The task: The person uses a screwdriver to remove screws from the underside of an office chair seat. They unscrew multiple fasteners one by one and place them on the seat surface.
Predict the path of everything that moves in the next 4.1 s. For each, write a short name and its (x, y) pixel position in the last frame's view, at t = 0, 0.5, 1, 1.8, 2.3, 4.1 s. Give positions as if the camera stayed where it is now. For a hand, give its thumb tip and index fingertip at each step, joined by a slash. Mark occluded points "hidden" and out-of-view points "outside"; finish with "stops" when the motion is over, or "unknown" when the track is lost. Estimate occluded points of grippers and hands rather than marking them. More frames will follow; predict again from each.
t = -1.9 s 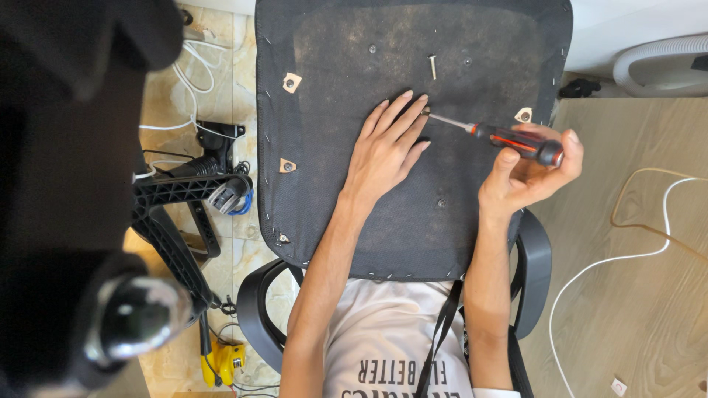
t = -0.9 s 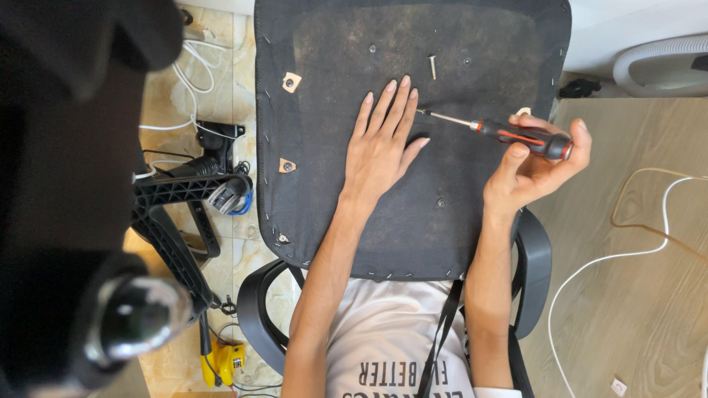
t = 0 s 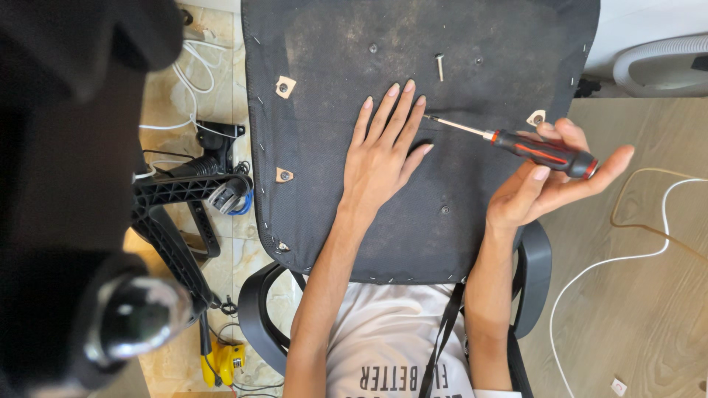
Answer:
red and black screwdriver: (520, 145) (515, 150) (511, 157) (515, 151) stops
right hand: (541, 163)/(622, 154) (532, 169)/(609, 165) (531, 176)/(611, 168) (532, 172)/(615, 169) (534, 171)/(607, 163) (569, 168)/(570, 141)

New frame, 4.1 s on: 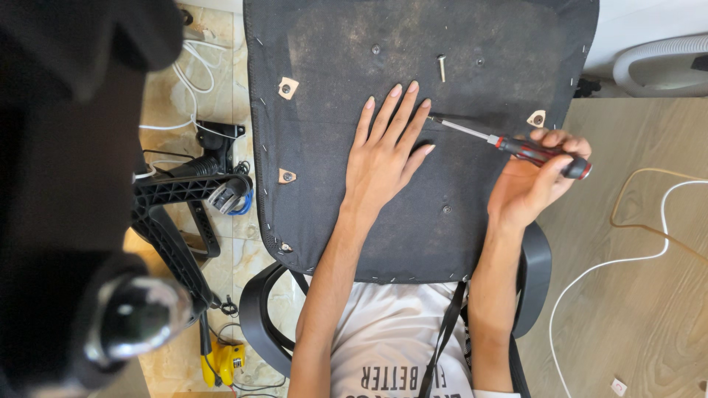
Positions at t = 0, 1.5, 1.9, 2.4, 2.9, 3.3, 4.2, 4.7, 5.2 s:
left hand: (434, 146)/(427, 102) (430, 143)/(421, 100) (430, 144)/(422, 101) (431, 143)/(423, 101) (430, 142)/(423, 101) (430, 143)/(422, 101) (427, 138)/(402, 88) (427, 138)/(404, 89) unknown
right hand: (572, 165)/(573, 138) (561, 171)/(573, 133) (559, 162)/(569, 134) (559, 168)/(574, 134) (554, 172)/(576, 137) (548, 177)/(571, 143) (549, 171)/(572, 134) (544, 165)/(562, 133) (556, 158)/(571, 131)

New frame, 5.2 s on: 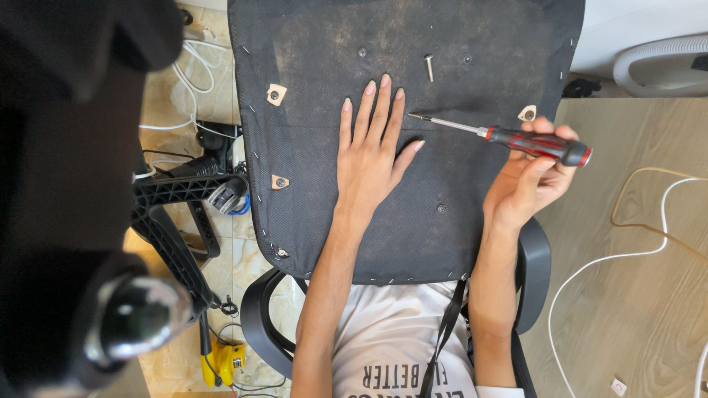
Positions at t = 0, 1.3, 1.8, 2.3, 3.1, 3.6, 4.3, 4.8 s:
right hand: (550, 159)/(564, 131) (531, 169)/(557, 132) (551, 168)/(566, 131) (536, 183)/(583, 130) (551, 168)/(578, 138) (544, 170)/(575, 138) (544, 155)/(566, 133) (540, 166)/(567, 134)

